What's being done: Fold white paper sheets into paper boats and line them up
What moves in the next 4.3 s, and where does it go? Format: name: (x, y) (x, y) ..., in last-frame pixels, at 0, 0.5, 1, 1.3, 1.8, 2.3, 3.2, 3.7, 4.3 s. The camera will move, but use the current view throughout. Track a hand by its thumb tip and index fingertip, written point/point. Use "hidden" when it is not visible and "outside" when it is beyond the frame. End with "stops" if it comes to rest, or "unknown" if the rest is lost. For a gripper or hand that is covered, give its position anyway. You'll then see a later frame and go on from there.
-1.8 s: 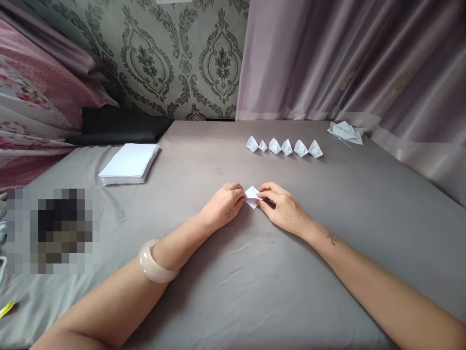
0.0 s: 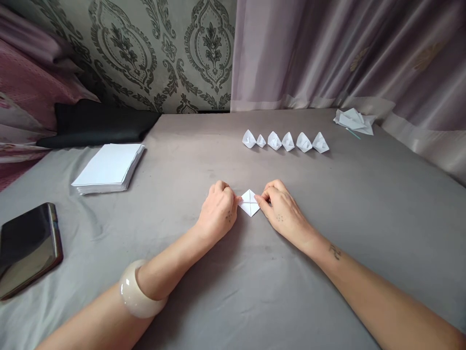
folded white paper: (250, 203) (254, 203) (248, 202) (246, 203) (250, 203) (253, 207) (257, 190) (252, 196) (248, 198)
left hand: (237, 198)/(233, 206) (237, 208)/(246, 209) (228, 219)/(236, 218) (224, 208)/(232, 210) (243, 203)/(240, 206) (247, 208)/(245, 201) (254, 198)/(250, 201) (241, 200)/(244, 204) (238, 205)/(239, 210)
right hand: (258, 196)/(266, 206) (271, 193)/(272, 194) (252, 216)/(244, 201) (253, 213)/(244, 203) (254, 201)/(245, 186) (255, 202)/(247, 196) (261, 197)/(257, 196) (267, 199)/(255, 199) (258, 203)/(254, 205)

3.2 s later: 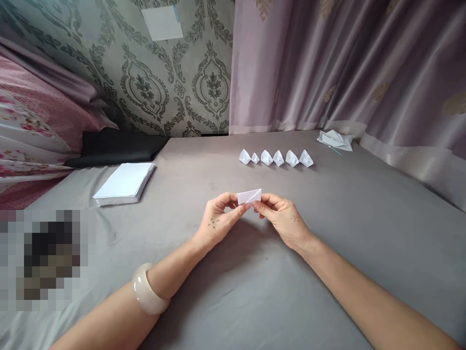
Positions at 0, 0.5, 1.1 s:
folded white paper: (250, 196) (246, 203) (243, 206)
left hand: (247, 203)/(244, 206) (237, 206)/(240, 211) (235, 212)/(236, 217)
right hand: (253, 202)/(250, 202) (259, 205)/(250, 206) (253, 210)/(249, 212)

